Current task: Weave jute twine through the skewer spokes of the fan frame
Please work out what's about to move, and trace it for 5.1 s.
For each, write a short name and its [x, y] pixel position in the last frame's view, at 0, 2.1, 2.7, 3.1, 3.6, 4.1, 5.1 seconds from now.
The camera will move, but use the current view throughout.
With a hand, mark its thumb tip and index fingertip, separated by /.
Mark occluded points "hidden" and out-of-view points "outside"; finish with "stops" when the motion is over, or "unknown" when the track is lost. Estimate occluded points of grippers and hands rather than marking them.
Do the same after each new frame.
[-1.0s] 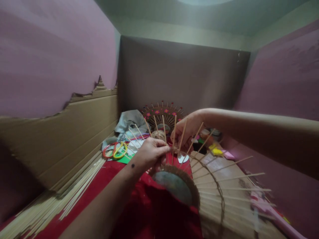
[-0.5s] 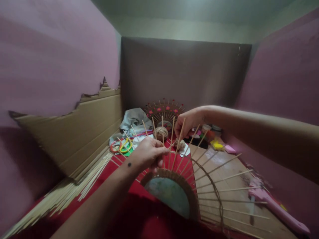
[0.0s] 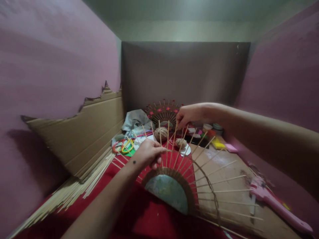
semicircular fan frame with skewer spokes: [172, 175] hidden [176, 184] [172, 181] stops
jute twine strand: [175, 134] [200, 151] [194, 156] [189, 151] [188, 136] [184, 135] [189, 140]
right hand: [179, 130]/[181, 130] [205, 162]/[206, 165] [202, 156]/[203, 159] [196, 150]/[195, 153] [192, 140]/[190, 142] [189, 138]/[187, 139] [192, 141]/[192, 142]

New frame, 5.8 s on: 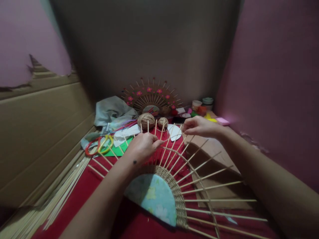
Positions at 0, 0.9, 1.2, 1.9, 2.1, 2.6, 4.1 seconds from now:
semicircular fan frame with skewer spokes: [159, 176] [160, 176] [159, 177] [159, 179] [159, 179] [160, 181] [162, 183]
jute twine strand: [179, 133] [169, 139] [169, 144] [171, 148] [171, 148] [171, 150] [175, 153]
left hand: [163, 141]/[157, 150] [161, 150]/[159, 150] [156, 150]/[161, 143] [153, 151]/[158, 152] [154, 151]/[157, 153] [161, 153]/[162, 153] [173, 155]/[167, 160]
right hand: [186, 133]/[185, 135] [172, 140]/[175, 145] [176, 149]/[178, 156] [181, 152]/[184, 158] [180, 154]/[181, 159] [178, 158]/[177, 161] [179, 155]/[181, 157]

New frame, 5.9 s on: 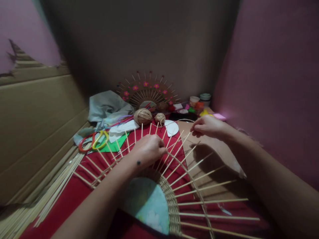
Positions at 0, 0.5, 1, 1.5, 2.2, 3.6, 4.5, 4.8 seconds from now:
semicircular fan frame with skewer spokes: [155, 181] [155, 179] [153, 177] [149, 173] stops
jute twine strand: [187, 130] [186, 127] [183, 139] [183, 139] [172, 136] [167, 147] [169, 151] [169, 150]
left hand: [166, 150]/[162, 157] [166, 150]/[163, 155] [165, 149]/[161, 153] [158, 145]/[152, 151] [158, 142]/[153, 147] [157, 147]/[154, 150] [164, 148]/[165, 151] [164, 148]/[166, 150]
right hand: [196, 130]/[191, 134] [193, 127]/[188, 127] [192, 135]/[184, 137] [194, 135]/[193, 141] [180, 138]/[175, 138] [174, 153]/[172, 159] [175, 153]/[175, 157] [175, 152]/[175, 155]

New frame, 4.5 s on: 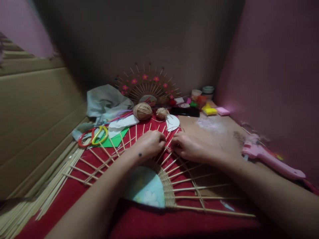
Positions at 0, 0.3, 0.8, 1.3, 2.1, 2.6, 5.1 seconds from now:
semicircular fan frame with skewer spokes: [147, 167] [147, 167] [148, 168] [145, 166] [143, 166] [139, 161] [128, 136]
jute twine strand: [169, 146] [169, 145] [170, 144] [173, 136] [181, 127] [183, 132] [164, 135]
left hand: [164, 143]/[165, 146] [164, 142]/[166, 145] [168, 146]/[167, 149] [165, 146]/[164, 150] [165, 142]/[158, 147] [159, 137]/[155, 143] [134, 108]/[136, 99]
right hand: [175, 148]/[175, 152] [176, 147]/[176, 150] [176, 146]/[176, 149] [183, 138]/[180, 141] [192, 120]/[186, 122] [193, 131]/[188, 132] [163, 161]/[157, 136]

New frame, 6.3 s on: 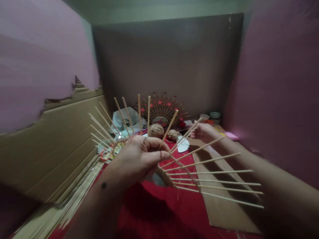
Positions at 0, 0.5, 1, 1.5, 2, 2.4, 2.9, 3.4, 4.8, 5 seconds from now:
semicircular fan frame with skewer spokes: [152, 165] [147, 164] [152, 157] [164, 149] [160, 158] [155, 165] [154, 170] [156, 176] [155, 172] [154, 171]
jute twine strand: [187, 136] [203, 90] [198, 145] [229, 153] stops
left hand: [171, 155]/[170, 158] [166, 155]/[167, 159] [170, 144]/[169, 147] [183, 131]/[179, 135] [175, 125]/[175, 123] [177, 139]/[178, 130] [179, 148]/[178, 137] [183, 154]/[182, 141] [177, 148]/[176, 137] [176, 147]/[176, 136]
right hand: [194, 117]/[189, 123] [204, 71]/[200, 59] [201, 139]/[192, 130] [200, 186]/[182, 153] [191, 162]/[185, 170] [188, 166]/[178, 169] [187, 169]/[186, 167] unknown

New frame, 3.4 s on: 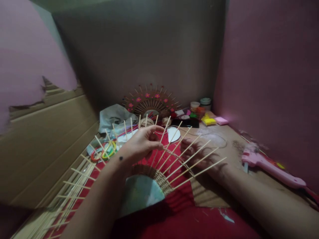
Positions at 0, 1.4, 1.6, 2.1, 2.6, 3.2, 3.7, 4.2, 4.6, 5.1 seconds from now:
semicircular fan frame with skewer spokes: [139, 171] [138, 167] [137, 167] [135, 165] [135, 160] [138, 161] [138, 160] [135, 161] stops
jute twine strand: [213, 139] [213, 139] [213, 139] [213, 139] [213, 139] [213, 139] [213, 139] [213, 139] [206, 135] [205, 135]
left hand: [165, 146]/[166, 133] [159, 141]/[159, 129] [159, 140]/[159, 128] [157, 138]/[158, 127] [155, 137]/[155, 127] [167, 141]/[170, 132] [170, 141]/[172, 130] [168, 142]/[170, 128] [168, 142]/[169, 129] [171, 144]/[171, 130]

